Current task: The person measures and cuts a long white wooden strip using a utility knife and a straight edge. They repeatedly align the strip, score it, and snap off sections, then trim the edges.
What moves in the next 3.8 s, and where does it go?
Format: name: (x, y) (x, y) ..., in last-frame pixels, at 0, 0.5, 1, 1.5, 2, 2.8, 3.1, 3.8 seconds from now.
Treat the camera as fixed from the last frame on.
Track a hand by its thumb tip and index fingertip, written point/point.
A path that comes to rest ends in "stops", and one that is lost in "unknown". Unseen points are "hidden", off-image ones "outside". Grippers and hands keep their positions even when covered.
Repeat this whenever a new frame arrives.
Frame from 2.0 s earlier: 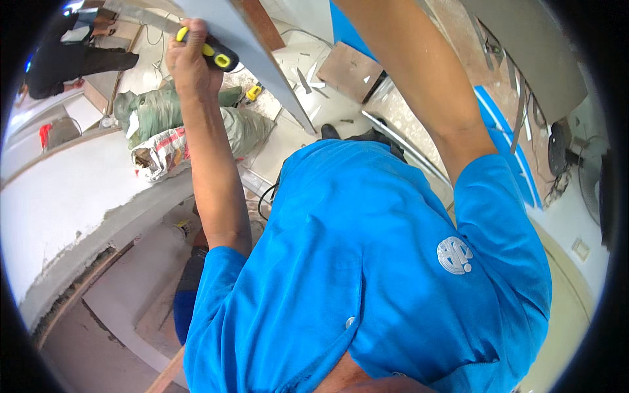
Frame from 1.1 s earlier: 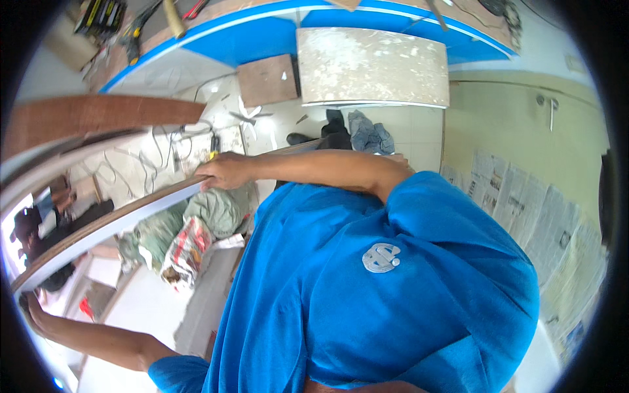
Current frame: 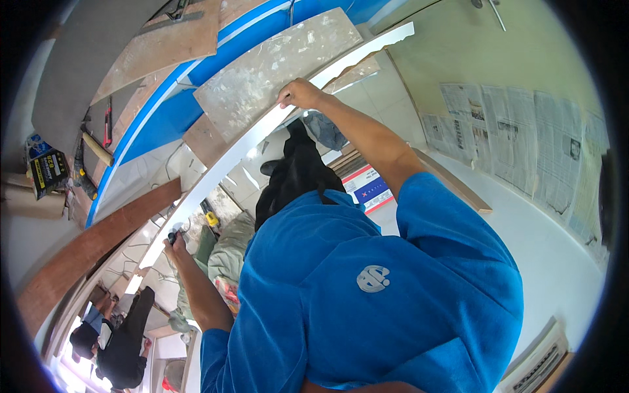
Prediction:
long white-faced wooden strip: (243, 145) (255, 140) (264, 129) (256, 135) (245, 131) (243, 142) (245, 135) (249, 134)
metal file with yellow and black handle: (174, 236) (189, 229) (187, 217) (182, 210) (183, 207) (187, 204) (188, 203) (196, 198)
left hand: (163, 239)/(165, 231) (179, 231)/(179, 229) (175, 220)/(176, 214) (172, 216)/(175, 207) (170, 206)/(172, 203) (173, 206)/(176, 196) (175, 204)/(176, 194) (182, 198)/(184, 190)
right hand: (282, 107)/(280, 102) (313, 90)/(305, 72) (331, 78)/(332, 72) (338, 83)/(337, 78) (324, 75)/(317, 64) (301, 106)/(292, 93) (304, 98)/(292, 89) (304, 105)/(292, 89)

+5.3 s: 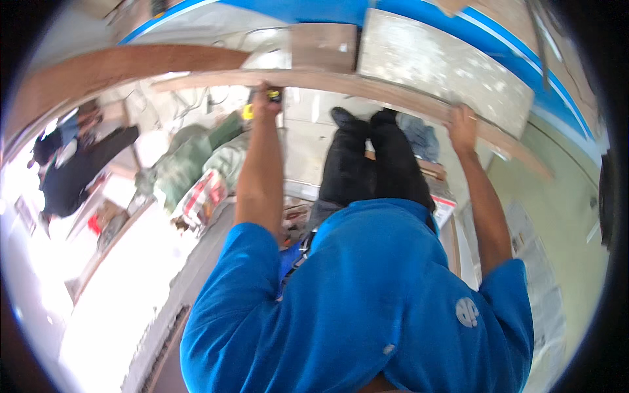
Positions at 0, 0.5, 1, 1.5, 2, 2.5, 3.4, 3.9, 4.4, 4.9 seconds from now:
long white-faced wooden strip: (359, 86) (380, 91) (358, 87) (319, 119) (254, 118) (278, 76) (152, 141) (111, 202) (124, 217) (127, 203)
metal file with yellow and black handle: (272, 95) (250, 100) (266, 100) (227, 131) (253, 144) (219, 118) (166, 124) (187, 192) (155, 250) (146, 231)
left hand: (256, 83)/(264, 80) (238, 85)/(246, 81) (254, 88)/(257, 87) (211, 125)/(222, 115) (242, 127)/(246, 126) (205, 112)/(207, 111) (154, 123)/(159, 118) (190, 185)/(190, 185) (150, 240)/(153, 236) (144, 213)/(145, 220)
right hand: (443, 124)/(450, 107) (433, 117)/(436, 101) (444, 122)/(448, 104) (417, 170)/(422, 133) (247, 138)/(248, 107) (283, 231)/(256, 203) (165, 268)/(136, 174) (129, 206)/(106, 175) (155, 216)/(132, 182) (151, 204)/(132, 175)

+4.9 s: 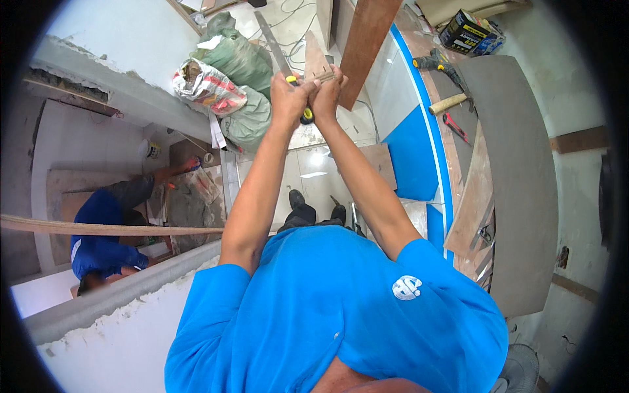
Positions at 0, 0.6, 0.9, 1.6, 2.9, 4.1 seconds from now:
long white-faced wooden strip: (316, 59) (305, 54) (303, 53) (301, 49) (307, 70) (317, 90)
metal file with yellow and black handle: (290, 77) (269, 62) (266, 63) (279, 73) (307, 104) (330, 142)
left hand: (317, 84)/(299, 77) (294, 60)/(285, 62) (291, 60)/(284, 63) (298, 68)/(291, 71) (325, 106)/(320, 100) (342, 146)/(341, 141)
right hand: (303, 79)/(334, 66) (292, 72)/(305, 59) (301, 68)/(309, 63) (305, 58)/(307, 58) (322, 90)/(326, 85) (339, 112)/(338, 112)

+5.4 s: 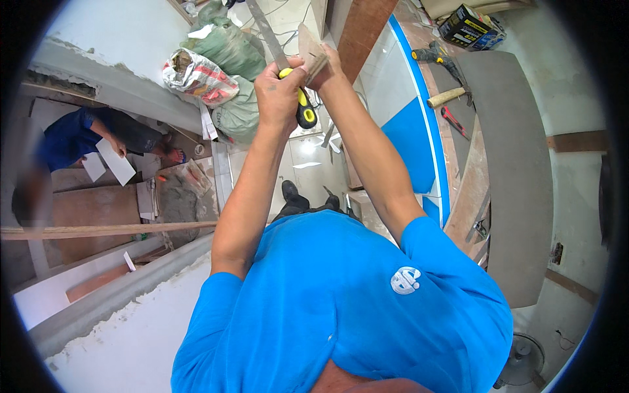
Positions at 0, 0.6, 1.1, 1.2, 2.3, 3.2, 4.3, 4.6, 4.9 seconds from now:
long white-faced wooden strip: (311, 51) (316, 52) (332, 60) (332, 58) (329, 50) (340, 94) (341, 131) (341, 148) (344, 148)
metal file with yellow and black handle: (284, 70) (271, 105) (280, 123) (281, 124) (282, 126) (295, 148) (309, 106) (307, 111) (312, 145)
left hand: (306, 67)/(303, 62) (294, 106)/(291, 98) (303, 124)/(300, 119) (303, 124)/(300, 120) (303, 128)/(300, 124) (308, 149)/(304, 150) (309, 104)/(301, 106) (306, 112)/(299, 115) (307, 135)/(299, 138)
right hand: (324, 43)/(297, 47) (331, 59)/(309, 46) (332, 51)/(323, 40) (328, 48)/(321, 39) (336, 53)/(326, 41) (345, 123)/(341, 125) (363, 217)/(369, 203) (361, 239)/(371, 213) (368, 256)/(376, 222)

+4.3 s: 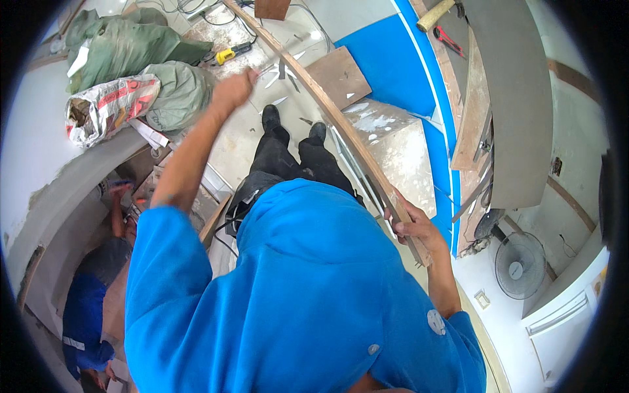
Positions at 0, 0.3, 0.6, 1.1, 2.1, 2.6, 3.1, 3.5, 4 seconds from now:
long white-faced wooden strip: (329, 108) (335, 125) (335, 118) (323, 124) (360, 147) (365, 169) (371, 168) (364, 171) (362, 167)
metal file with yellow and black handle: (261, 71) (261, 77) (286, 116) (265, 74) (306, 151) (320, 146) (326, 168) (278, 108) (308, 125)
left hand: (261, 71)/(250, 73) (262, 82)/(253, 86) (277, 109)/(266, 111) (275, 63)/(276, 73) (307, 162)/(297, 159) (332, 155)/(312, 158) (324, 172)/(309, 174) (279, 118)/(270, 127) (320, 104)/(320, 113)
right hand: (398, 230)/(390, 190) (397, 240)/(394, 196) (404, 246)/(401, 203) (398, 259)/(392, 220) (379, 199)/(370, 154) (382, 208)/(375, 168) (389, 215)/(382, 174) (386, 218)/(382, 178) (387, 225)/(381, 181)

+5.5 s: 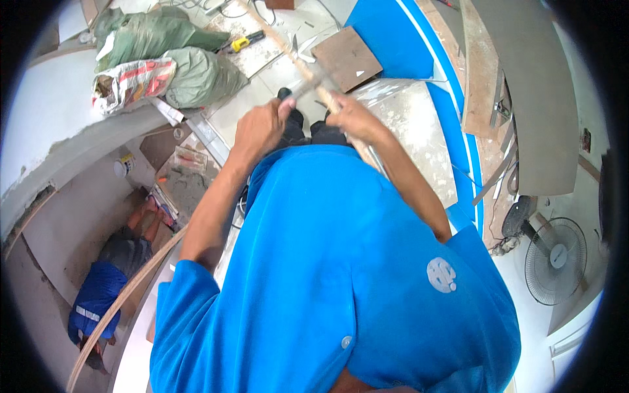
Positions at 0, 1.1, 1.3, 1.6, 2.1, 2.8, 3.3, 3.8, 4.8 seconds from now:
long white-faced wooden strip: (339, 110) (384, 119) (374, 125) (370, 114) (373, 106) (367, 101) stops
metal file with yellow and black handle: (292, 97) (354, 115) (349, 120) (354, 116) (360, 110) (350, 122) (369, 116) (365, 125) (365, 123)
left hand: (290, 106)/(275, 118) (367, 109)/(369, 116) (361, 120)/(361, 127) (366, 119)/(363, 124) (373, 114)/(370, 117) (361, 122)/(359, 121) (375, 113)/(377, 116) (373, 123)/(373, 125) (372, 121)/(372, 124)
right hand: (327, 123)/(334, 93) (381, 134)/(385, 108) (374, 143)/(379, 116) (373, 138)/(381, 115) (377, 135)/(387, 113) (377, 142)/(392, 123) (376, 141)/(390, 123) (375, 136)/(388, 118) (381, 128)/(389, 114)

